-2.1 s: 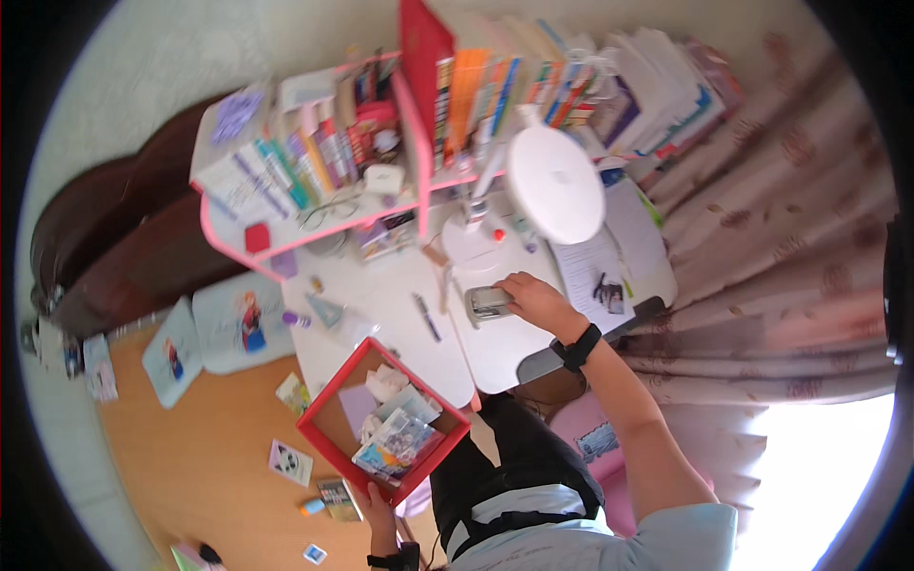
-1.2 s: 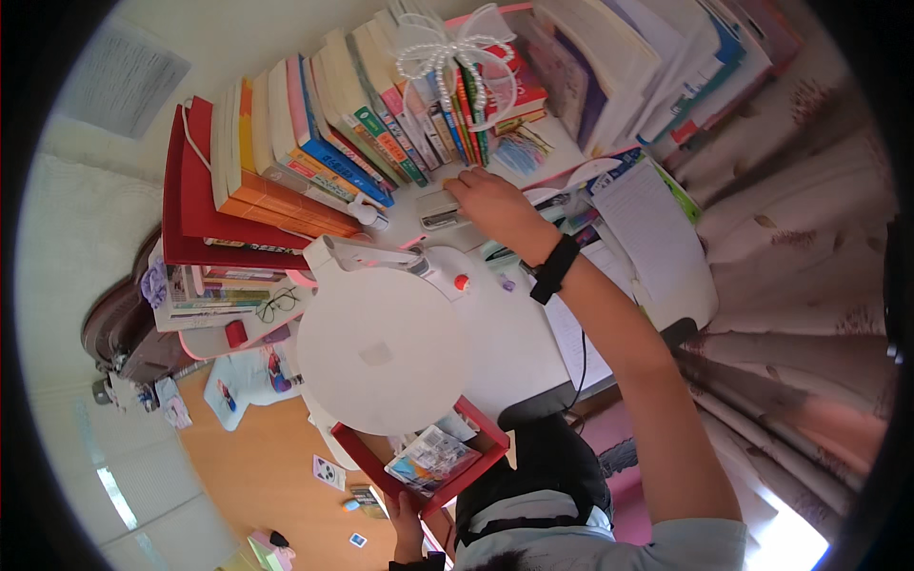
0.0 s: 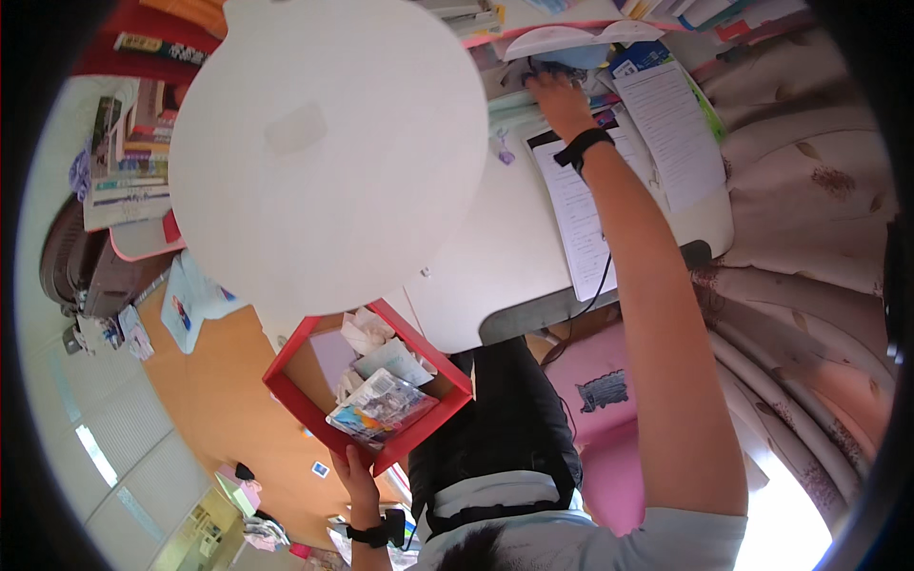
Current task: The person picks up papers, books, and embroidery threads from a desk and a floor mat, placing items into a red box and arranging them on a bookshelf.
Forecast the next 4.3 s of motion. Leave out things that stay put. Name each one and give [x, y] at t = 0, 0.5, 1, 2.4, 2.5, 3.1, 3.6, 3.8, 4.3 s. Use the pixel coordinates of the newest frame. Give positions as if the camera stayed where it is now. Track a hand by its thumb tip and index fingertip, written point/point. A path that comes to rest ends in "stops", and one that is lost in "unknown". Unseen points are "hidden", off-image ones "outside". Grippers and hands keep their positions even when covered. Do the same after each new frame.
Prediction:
red box: [368, 383] [372, 374] [354, 381] [343, 372] [346, 371] [396, 337] [421, 336] [431, 323] [456, 278]
mint green pencil case: [514, 111] [523, 142] [531, 177] [292, 236] [293, 234] [304, 226] stops
embroidery pattern sheet: hidden hidden [501, 87] [501, 87] [501, 87] [501, 87] [498, 75] [485, 97] [530, 178]
left hand: [350, 445]/[338, 427] [367, 445]/[360, 431] [364, 448]/[357, 435] [341, 435]/[337, 424] [343, 434]/[339, 423] [388, 405]/[380, 393] [410, 398]/[405, 388] [420, 389]/[415, 377] [446, 322]/[430, 305]
right hand: [543, 96]/[531, 80] [548, 96]/[544, 89] [577, 184]/[568, 165] [314, 221]/[305, 205] [315, 219]/[307, 203] [530, 117]/[538, 99] [513, 69]/[526, 64] [514, 78]/[523, 70] [638, 177]/[629, 166]

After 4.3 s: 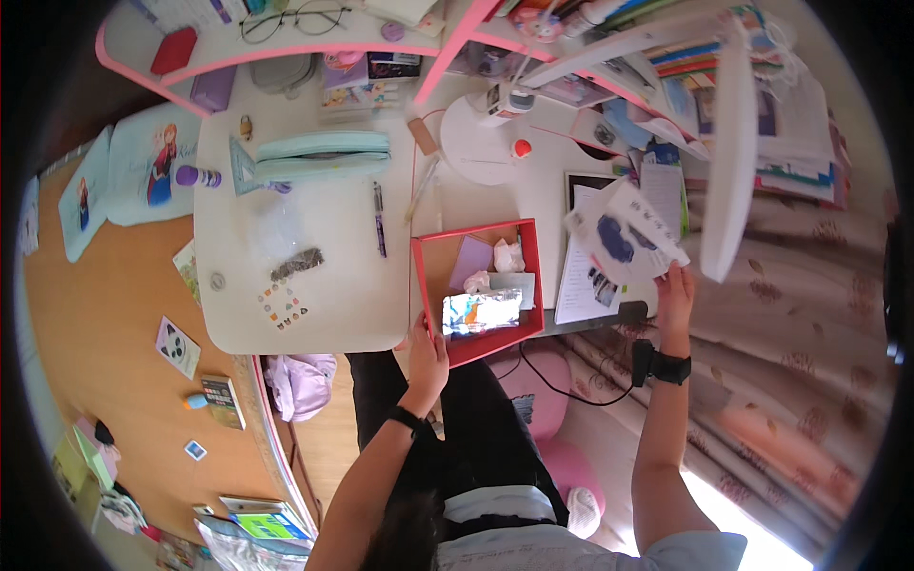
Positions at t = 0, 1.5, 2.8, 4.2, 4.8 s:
red box: [477, 290] [515, 312] stops
embroidery pattern sheet: [624, 236] outside hidden hidden outside
left hand: [438, 331]/[425, 308] [336, 510]/[317, 437] outside outside/[655, 568] outside/[669, 545]
right hand: [674, 265]/[666, 253] [415, 569]/[416, 560] [721, 552]/[765, 516] [719, 533]/[742, 508] [762, 489]/[740, 479]

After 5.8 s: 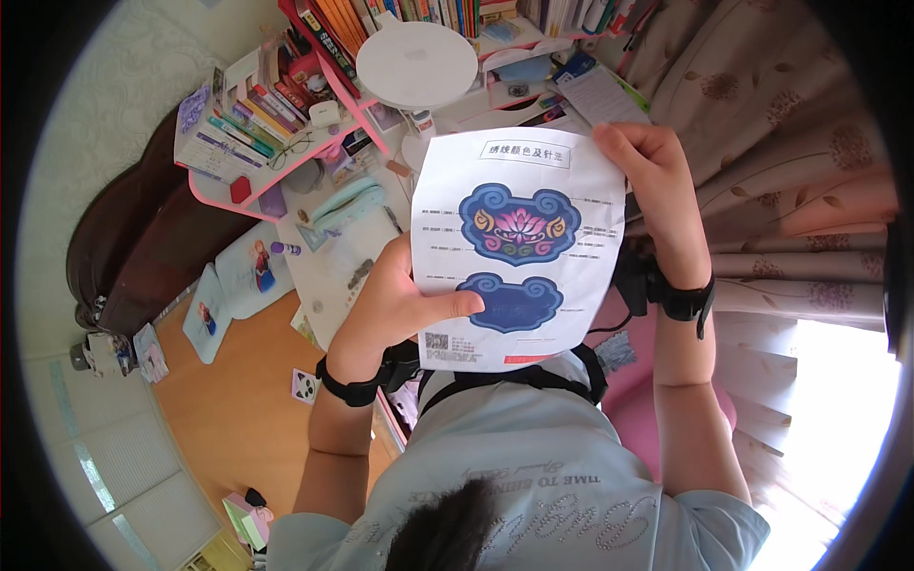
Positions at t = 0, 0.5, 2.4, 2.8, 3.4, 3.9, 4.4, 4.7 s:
embroidery pattern sheet: [514, 250] [529, 225] [575, 140] [570, 144] [572, 164] [584, 179] [516, 128] [513, 104]
left hand: [483, 301]/[475, 236] [479, 293]/[472, 250] [558, 119]/[539, 109] [548, 119]/[535, 130] [570, 163]/[566, 149] [558, 162]/[555, 158] [502, 139]/[508, 149] [498, 110]/[503, 120]
right hand: [597, 128]/[584, 153] [594, 146]/[594, 175] [596, 120]/[590, 114] [593, 124]/[588, 125] [587, 154]/[589, 155] [619, 145]/[613, 145] [542, 73]/[543, 80] [515, 43]/[527, 35]

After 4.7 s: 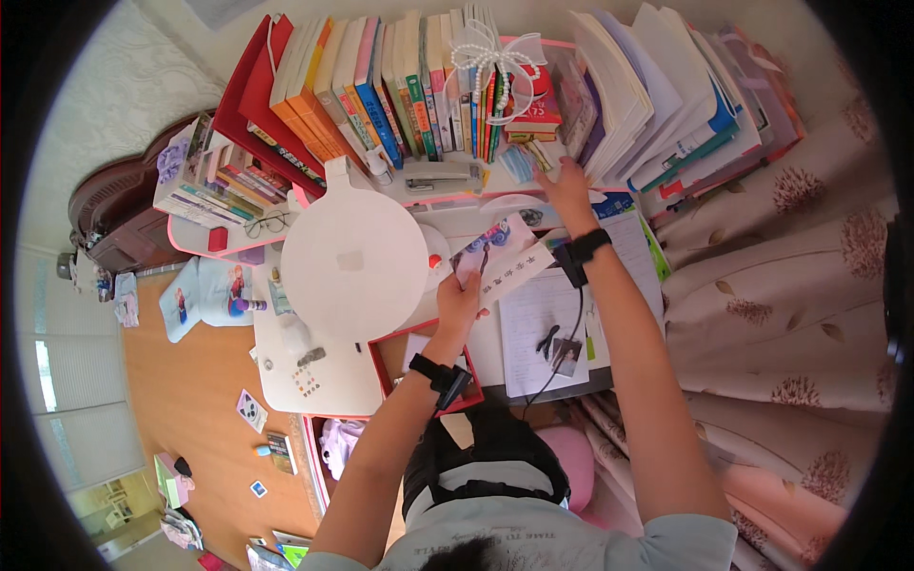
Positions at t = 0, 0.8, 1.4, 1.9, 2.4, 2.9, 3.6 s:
embroidery pattern sheet: [501, 258] [508, 247] [533, 183] [531, 180] [516, 184] stops
card of colorful embroidery threads: [528, 158] [546, 165] [532, 188] [523, 175] stops
handwritten paper sheet: [633, 260] [633, 260] [633, 260] [633, 260] [610, 278] [615, 262] [616, 255]
left hand: [476, 272]/[479, 282] [483, 253]/[483, 268] [512, 200]/[513, 202] [513, 207]/[489, 185] [553, 330]/[557, 317] [563, 326]/[570, 317] [591, 266]/[585, 261]
right hand: [537, 174]/[558, 164] [554, 186]/[560, 161] [546, 231]/[550, 184] [574, 272]/[587, 252] [628, 323]/[629, 335] [642, 310]/[638, 318] [636, 301]/[637, 310]

